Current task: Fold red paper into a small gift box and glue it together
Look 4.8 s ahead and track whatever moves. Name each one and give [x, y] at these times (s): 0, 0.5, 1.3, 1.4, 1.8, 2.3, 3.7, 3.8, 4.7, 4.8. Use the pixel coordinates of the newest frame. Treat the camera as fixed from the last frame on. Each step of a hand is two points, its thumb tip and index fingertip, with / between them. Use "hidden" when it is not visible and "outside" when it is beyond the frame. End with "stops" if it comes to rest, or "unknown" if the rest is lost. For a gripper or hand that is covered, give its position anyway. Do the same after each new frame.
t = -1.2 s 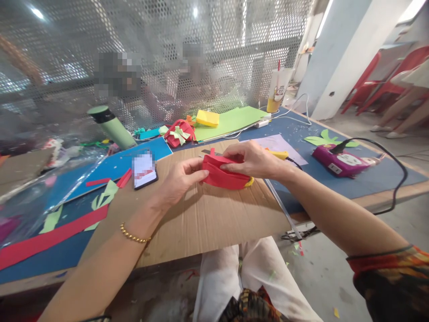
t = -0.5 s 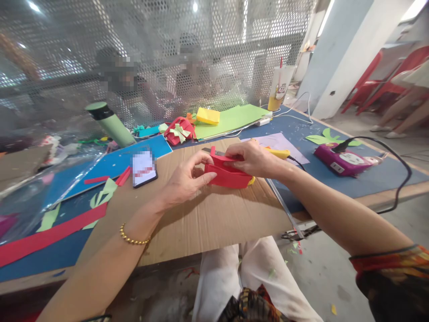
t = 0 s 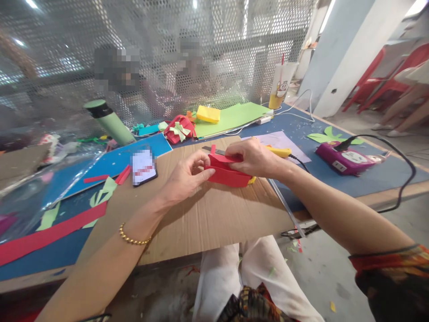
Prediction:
folded red paper piece: [228, 173] [225, 172] [219, 169] [218, 169] [203, 164] [209, 173] [186, 179] stops
long red paper strip: [57, 232] [57, 232] [57, 232] [57, 232] [57, 232] [57, 232] [57, 232] [57, 232] [59, 275] [58, 280]
left hand: [216, 170]/[208, 169] [211, 168]/[204, 167] [215, 166]/[211, 158] [215, 165]/[212, 160] [198, 154]/[196, 148] [207, 164]/[204, 149] [122, 178]/[123, 175] [102, 201]/[96, 199] [95, 265]/[96, 234] [83, 270]/[96, 238]
right hand: [231, 162]/[240, 164] [222, 161]/[230, 166] [223, 166]/[220, 162] [221, 166]/[215, 159] [232, 128]/[235, 135] [213, 137]/[216, 143] [242, 131]/[241, 136] [242, 128]/[240, 133] [244, 142]/[245, 146] [244, 142]/[245, 146]

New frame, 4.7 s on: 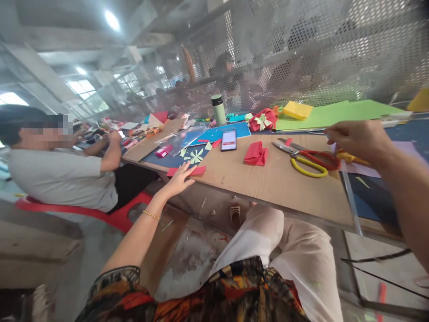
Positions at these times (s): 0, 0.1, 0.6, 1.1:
long red paper strip: [186, 172] [186, 174] [211, 151] [270, 181]
left hand: [194, 179]/[196, 166] [190, 178]/[196, 168] [217, 153]/[226, 147] [270, 184]/[275, 177]
right hand: [329, 137]/[328, 141] [330, 137]/[328, 140] [332, 127]/[322, 128] [280, 190]/[275, 182]

